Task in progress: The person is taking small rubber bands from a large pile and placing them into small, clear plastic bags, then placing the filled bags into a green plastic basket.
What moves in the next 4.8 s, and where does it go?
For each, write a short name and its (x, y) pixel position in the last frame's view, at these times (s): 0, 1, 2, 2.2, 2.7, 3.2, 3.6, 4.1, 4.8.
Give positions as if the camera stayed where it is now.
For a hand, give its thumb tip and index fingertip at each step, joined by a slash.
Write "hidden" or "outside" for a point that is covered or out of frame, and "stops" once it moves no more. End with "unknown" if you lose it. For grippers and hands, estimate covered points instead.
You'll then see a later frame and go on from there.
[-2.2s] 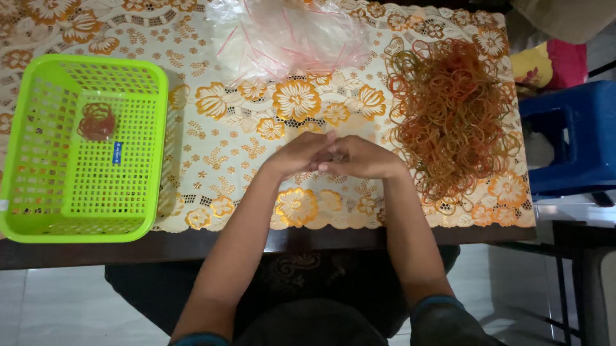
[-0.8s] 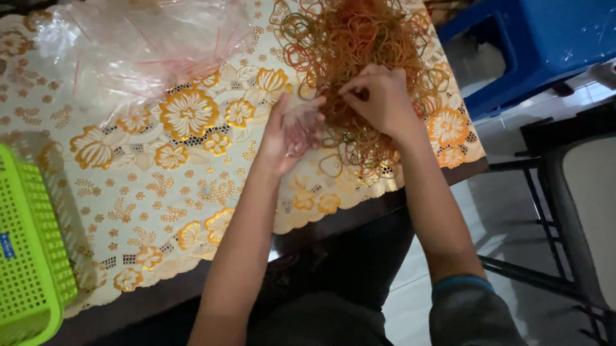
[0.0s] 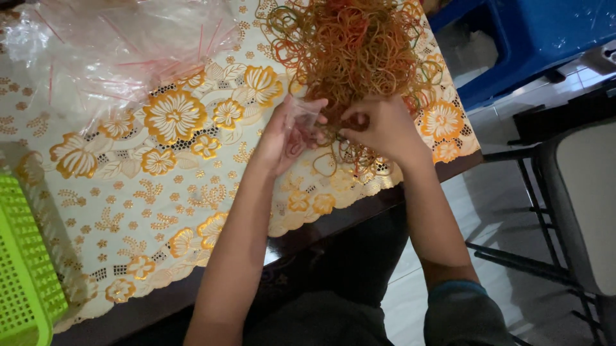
small clear zip bag of red rubber bands: (301, 128) (299, 132) (209, 185) (206, 181) (221, 197) (221, 189) (221, 200) (225, 205) (223, 207)
red rubber band: hidden hidden (242, 152) (235, 172) (267, 177) (212, 150) hidden hidden hidden
left hand: (284, 96)/(323, 102) (276, 97)/(320, 100) (164, 158)/(224, 148) (164, 158)/(220, 147) (191, 166)/(255, 171) (199, 157)/(248, 157) (211, 159)/(251, 166) (227, 177)/(241, 184) (224, 171)/(243, 184)
right hand: (343, 135)/(342, 120) (367, 100)/(368, 93) (251, 135)/(243, 121) (244, 164)/(233, 162) (276, 182)/(277, 183) (210, 167)/(215, 162) (198, 183)/(217, 205) (219, 208)/(235, 207) (220, 214)/(227, 202)

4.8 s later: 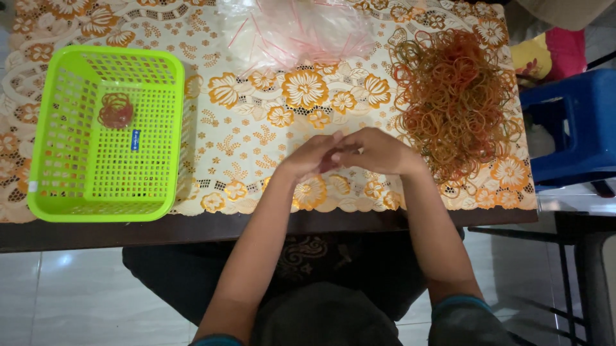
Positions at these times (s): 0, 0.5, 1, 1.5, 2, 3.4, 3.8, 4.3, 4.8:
small clear zip bag of red rubber bands: (330, 160) (334, 158) (397, 150) (430, 142) (426, 137) (361, 139) (343, 144) (346, 142) (341, 154)
red rubber band: hidden hidden hidden hidden hidden (381, 147) (373, 146) (381, 107) hidden
left hand: (343, 132)/(350, 149) (339, 133)/(342, 150) (394, 117)/(421, 139) (430, 110)/(455, 131) (423, 104)/(456, 124) (347, 98)/(389, 121) (334, 104)/(370, 128) (343, 111)/(367, 139) (352, 125)/(355, 147)
right hand: (335, 160)/(335, 157) (338, 159)/(333, 152) (464, 132)/(465, 121) (488, 139)/(499, 130) (504, 128)/(507, 125) (385, 149)/(377, 144) (362, 156)/(361, 159) (370, 115)/(369, 118) (347, 136)/(346, 159)

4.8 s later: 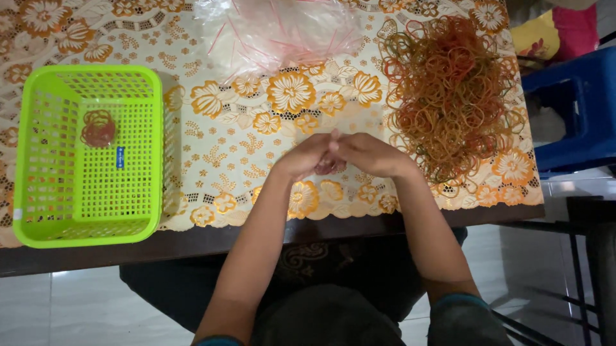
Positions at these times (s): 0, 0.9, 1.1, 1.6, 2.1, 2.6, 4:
small clear zip bag of red rubber bands: (328, 162) (329, 166) (341, 158) (423, 146) (431, 117) (419, 116) (424, 116)
left hand: (339, 130)/(343, 153) (343, 136)/(345, 154) (340, 126)/(365, 139) (425, 108)/(452, 127) (424, 82)/(461, 98) (414, 83)/(448, 97) (422, 83)/(452, 98)
right hand: (331, 145)/(334, 168) (326, 162)/(326, 170) (361, 143)/(354, 134) (499, 140)/(500, 131) (492, 132)/(499, 122) (499, 116)/(503, 109) (515, 109)/(518, 109)

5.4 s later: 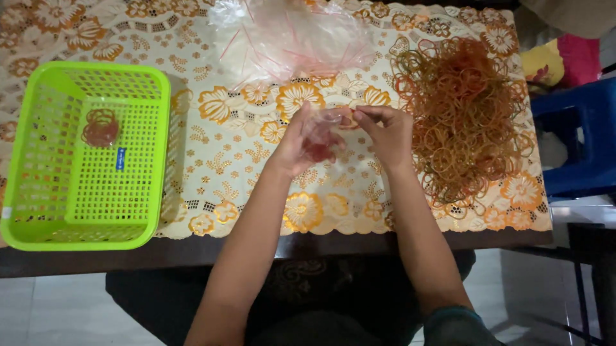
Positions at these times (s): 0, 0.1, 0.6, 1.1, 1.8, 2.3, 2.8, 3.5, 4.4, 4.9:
small clear zip bag of red rubber bands: (321, 136) (320, 135) (316, 134) (326, 149) (328, 149) (324, 151) (326, 169) (334, 149) (337, 139) (333, 140)
red rubber band: (347, 118) (347, 119) (349, 133) (366, 149) (337, 125) (342, 113) hidden hidden hidden hidden
left hand: (303, 101)/(346, 111) (303, 102)/(346, 112) (298, 98)/(344, 110) (324, 114)/(360, 138) (335, 118)/(345, 144) (334, 136)/(347, 135) (347, 138)/(356, 155) (339, 131)/(344, 145) (338, 126)/(347, 131) (340, 128)/(339, 119)
right hand: (352, 114)/(357, 106) (350, 116)/(356, 107) (367, 121)/(352, 118) (363, 161)/(360, 158) (340, 140)/(335, 136) (338, 120)/(336, 132) (317, 164)/(324, 178) (342, 150)/(336, 152) (353, 133)/(352, 126) (347, 129)/(348, 123)

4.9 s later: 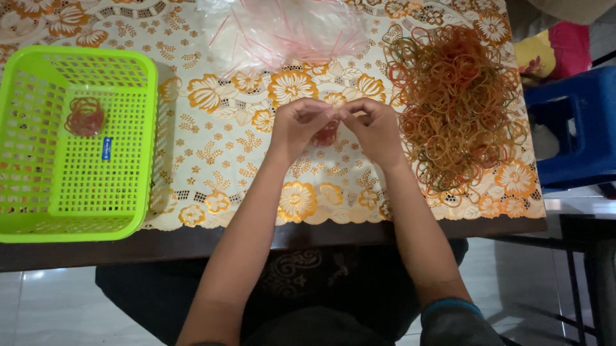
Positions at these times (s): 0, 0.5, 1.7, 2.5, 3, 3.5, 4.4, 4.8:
small clear zip bag of red rubber bands: (326, 127) (322, 127) (318, 129) (329, 125) (336, 119) (344, 124) stops
left hand: (334, 115)/(332, 105) (334, 123)/(332, 114) (333, 123)/(330, 115) (325, 121)/(321, 112) (324, 123)/(322, 113) (336, 124)/(334, 116) (342, 127)/(339, 124) (334, 121)/(334, 116)
right hand: (340, 115)/(342, 110) (337, 120)/(337, 116) (335, 117)/(334, 115) (345, 108)/(344, 109) (357, 104)/(357, 105) (369, 99)/(364, 99) (360, 100)/(357, 106) (362, 98)/(349, 103)

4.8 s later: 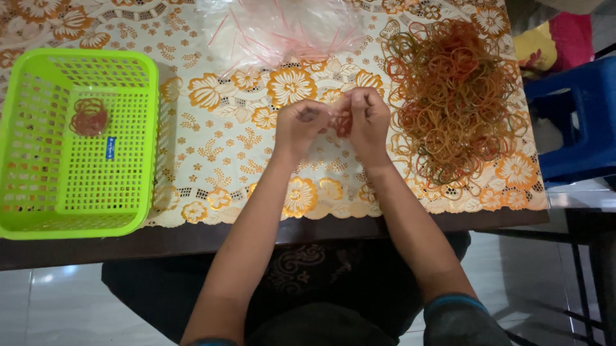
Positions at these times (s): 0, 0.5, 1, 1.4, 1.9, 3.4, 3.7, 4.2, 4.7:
small clear zip bag of red rubber bands: (341, 117) (347, 113) (351, 105) (344, 98) (346, 96) (71, 134) (93, 127) (91, 120) (108, 116)
left hand: (332, 114)/(332, 109) (330, 115)/(328, 107) (345, 119)/(327, 88) (338, 119)/(334, 107) (329, 111)/(327, 104) (83, 174)/(71, 156) (110, 173)/(91, 152) (113, 174)/(107, 138) (123, 165)/(118, 139)
right hand: (359, 90)/(346, 96) (364, 89)/(355, 101) (371, 86)/(365, 90) (347, 98)/(350, 85) (358, 91)/(357, 91) (92, 110)/(85, 105) (119, 100)/(111, 95) (99, 154)/(103, 129) (117, 160)/(124, 123)

